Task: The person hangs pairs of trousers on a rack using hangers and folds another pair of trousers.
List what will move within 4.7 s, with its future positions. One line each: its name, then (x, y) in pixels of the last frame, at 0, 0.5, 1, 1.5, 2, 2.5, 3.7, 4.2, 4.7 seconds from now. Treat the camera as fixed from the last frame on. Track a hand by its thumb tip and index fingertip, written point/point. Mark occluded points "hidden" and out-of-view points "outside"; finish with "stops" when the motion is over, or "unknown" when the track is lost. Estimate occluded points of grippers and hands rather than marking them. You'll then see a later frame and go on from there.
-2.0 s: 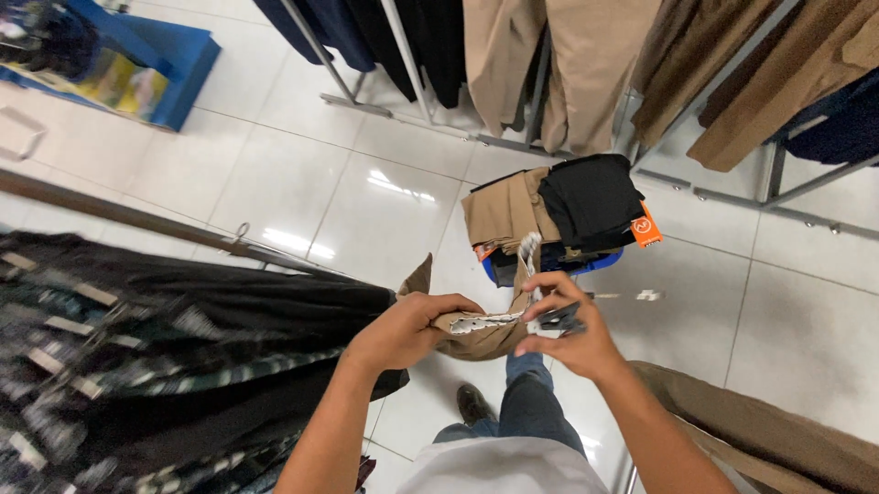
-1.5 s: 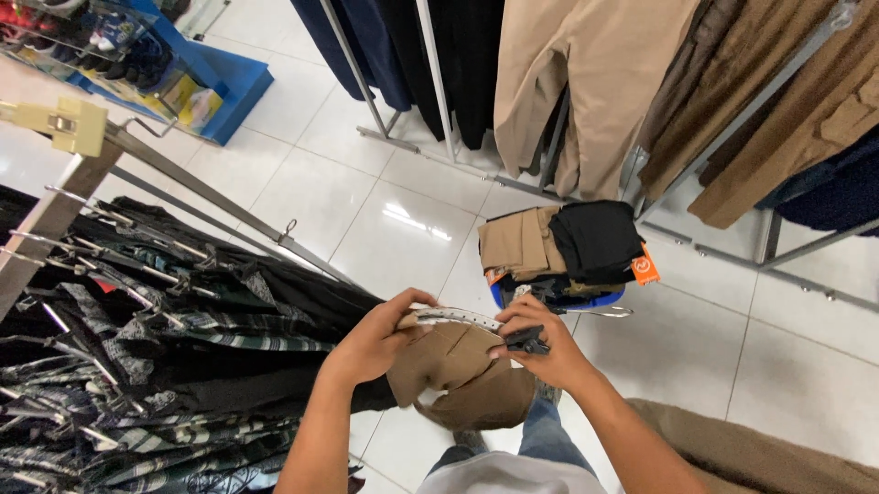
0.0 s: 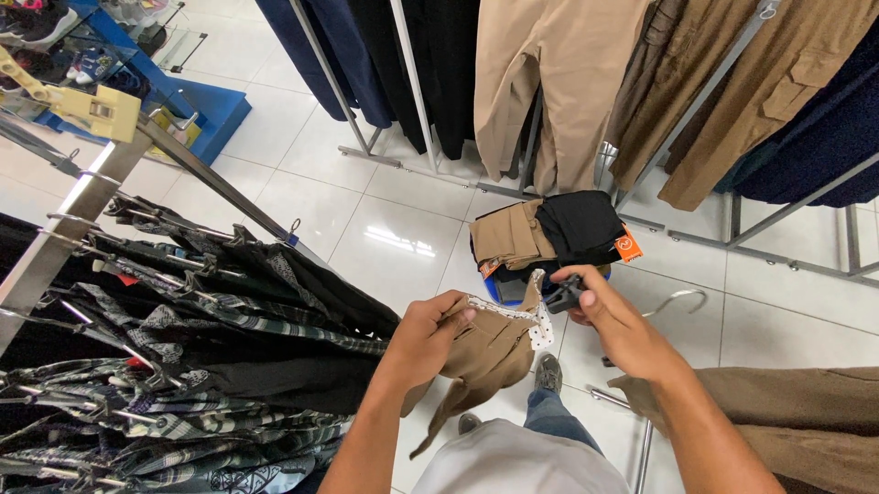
khaki trousers with dotted waistband lining: (483, 350) (501, 364) (500, 346) (495, 349) (475, 321) (438, 319) (414, 312) (432, 284) (430, 291)
black and metal clip hanger: (584, 299) (566, 318) (570, 300) (565, 273) (517, 256) (462, 229) (418, 247) (429, 243) (440, 248)
left hand: (461, 310)/(475, 311) (480, 326)/(491, 321) (483, 316)/(478, 313) (502, 312)/(491, 292) (444, 290)/(447, 301) (395, 270)/(403, 272) (327, 279)/(338, 282) (347, 279)/(356, 290) (347, 278)/(345, 281)
right hand: (580, 286)/(554, 279) (532, 292)/(516, 294) (509, 286)/(500, 286) (489, 295)/(491, 273) (502, 304)/(511, 286) (472, 309)/(472, 313) (501, 248)/(501, 224) (524, 243)/(529, 228) (527, 250)/(535, 241)

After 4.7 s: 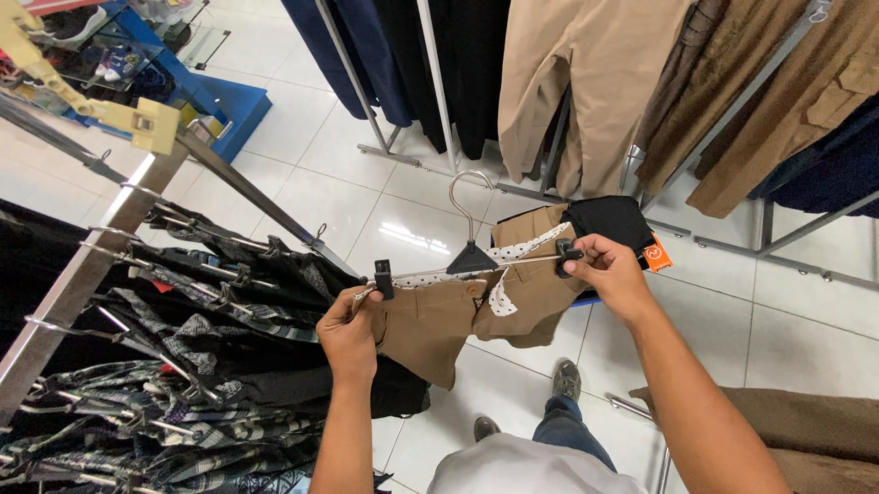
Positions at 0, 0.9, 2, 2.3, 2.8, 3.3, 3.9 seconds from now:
khaki trousers with dotted waistband lining: (460, 305) (487, 301) (580, 342) (562, 349) (556, 346) (562, 351) (542, 319)
black and metal clip hanger: (471, 261) (499, 263) (487, 307) (474, 305) (465, 297) (479, 278) (519, 260)
left hand: (377, 289)/(375, 293) (389, 289)/(392, 294) (545, 296)/(540, 274) (541, 291)/(537, 277) (558, 295)/(554, 275) (582, 305)/(584, 272) (446, 283)/(428, 250)
right hand: (560, 264)/(569, 254) (597, 262)/(610, 254) (600, 306)/(608, 271) (588, 306)/(586, 300) (585, 299)/(583, 293) (572, 313)/(575, 285) (636, 282)/(623, 258)

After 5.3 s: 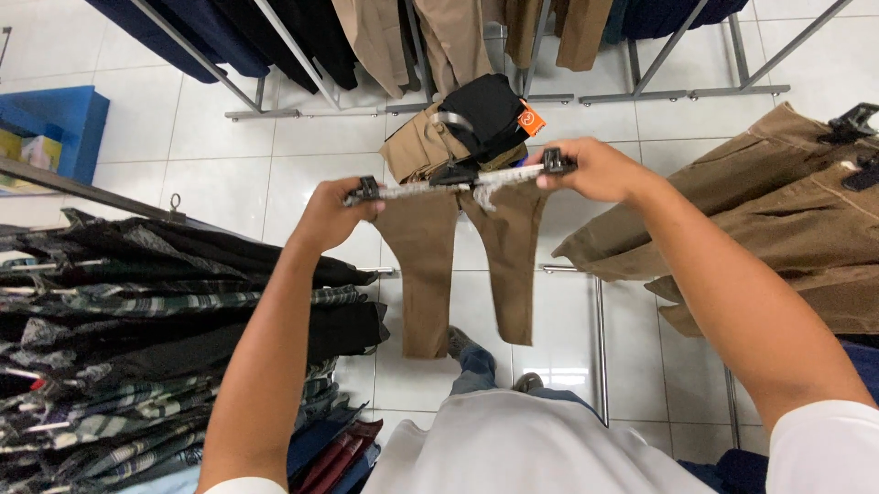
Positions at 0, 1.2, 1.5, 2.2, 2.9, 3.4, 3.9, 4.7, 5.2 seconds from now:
khaki trousers with dotted waistband lining: (460, 226) (522, 352) (589, 358) (836, 344) (825, 268) (791, 265) (741, 251) (705, 250) (717, 274)
black and metal clip hanger: (456, 174) (526, 303) (625, 339) outside outside outside stops
left hand: (379, 210)/(384, 197) (460, 318)/(461, 312) (545, 317)/(541, 318) outside outside (730, 253)/(706, 207) (649, 273)/(640, 273) (634, 293)/(618, 272) (624, 359)/(631, 340)
right hand: (535, 182)/(526, 170) (623, 310)/(612, 280) (769, 390)/(843, 327) outside outside outside (722, 391)/(731, 374) (632, 349)/(631, 342) (668, 398)/(672, 378)

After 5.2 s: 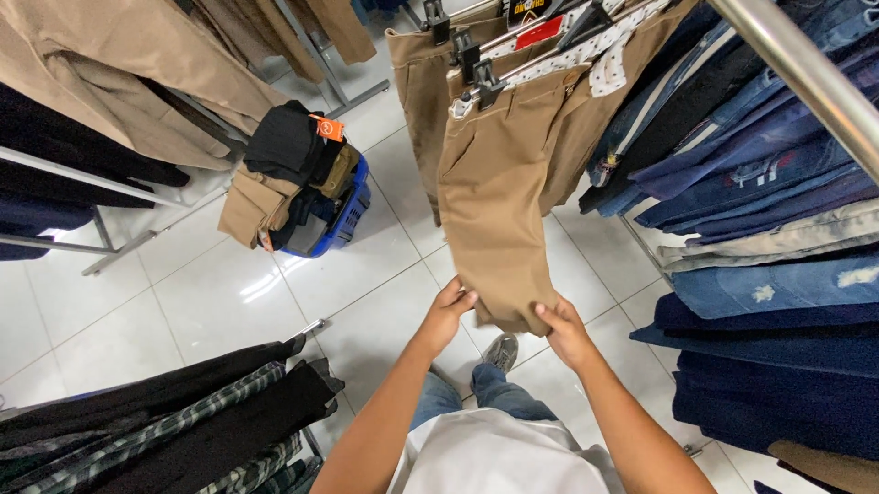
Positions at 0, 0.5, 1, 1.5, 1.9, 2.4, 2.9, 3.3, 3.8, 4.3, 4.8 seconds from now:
khaki trousers with dotted waistband lining: (505, 178) (485, 176) (487, 242) (493, 310) (509, 350) (540, 420) (579, 450) (583, 421) (545, 394) (537, 326) (509, 314)
left hand: (479, 294)/(480, 273) (438, 277)/(436, 264) outside outside outside/(486, 474) outside outside outside outside (511, 490)/(518, 481) (488, 452)/(495, 450)
right hand: (526, 305)/(525, 285) (501, 303)/(496, 297) (529, 351)/(532, 326) (525, 443)/(527, 397) (563, 474)/(558, 420) outside outside outside outside outside (568, 476)/(554, 488)

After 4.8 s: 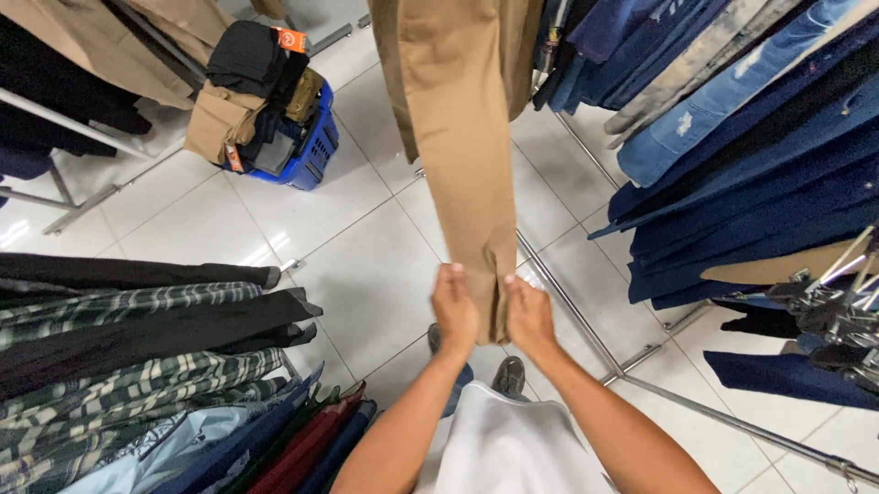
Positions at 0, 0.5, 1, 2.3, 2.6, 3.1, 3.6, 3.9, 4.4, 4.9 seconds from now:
khaki trousers with dotted waistband lining: (460, 130) (440, 104) (455, 107) (443, 47) (458, 57) (447, 48) (445, 46) (443, 44) (448, 40) (442, 32)
left hand: (448, 265)/(456, 270) (423, 254)/(434, 257) (433, 265)/(443, 254) (430, 194)/(430, 192) (438, 195)/(451, 194) (430, 151)/(440, 172) (412, 133)/(420, 150) (425, 131)/(436, 138) (417, 111)/(421, 123) (403, 98)/(413, 112)
right hand: (520, 276)/(510, 295) (515, 260)/(501, 278) (480, 259)/(479, 263) (478, 180)/(473, 187) (472, 157)/(470, 164) (487, 160)/(483, 172) (488, 151)/(483, 175) (483, 138)/(483, 141) (469, 115)/(469, 121) (470, 110)/(463, 133)

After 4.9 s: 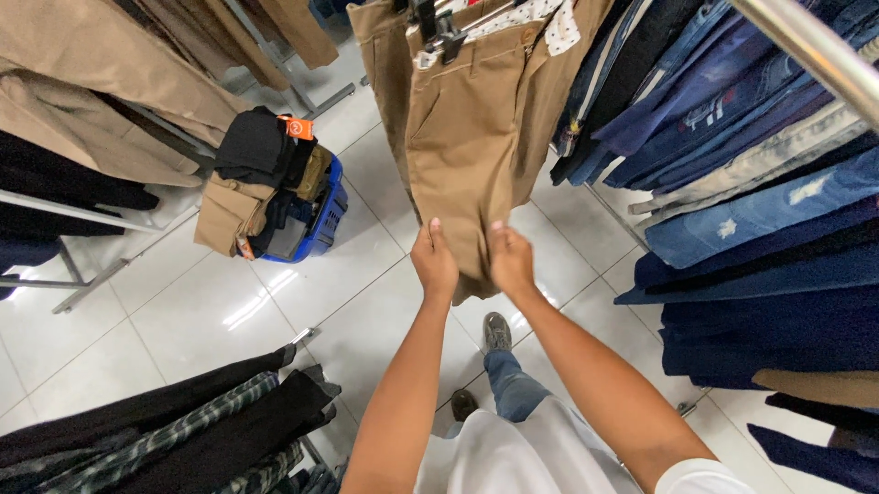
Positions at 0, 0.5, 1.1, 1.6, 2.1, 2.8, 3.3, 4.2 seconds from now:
khaki trousers with dotted waistband lining: (470, 151) (461, 149) (458, 141) (494, 145) (542, 184) (542, 215) (574, 249) (586, 304)
left hand: (433, 223)/(443, 230) (416, 230)/(421, 231) (368, 228)/(376, 233) (405, 248)/(393, 240) (507, 314)/(508, 309) (492, 315)/(498, 314) (554, 423)/(549, 395) (552, 426)/(553, 423)
right hand: (503, 226)/(495, 246) (523, 201)/(520, 204) (522, 149)/(540, 130) (539, 250)/(545, 243) (561, 342)/(560, 334) (597, 351)/(581, 368) (597, 413)/(597, 377) (615, 434)/(602, 451)

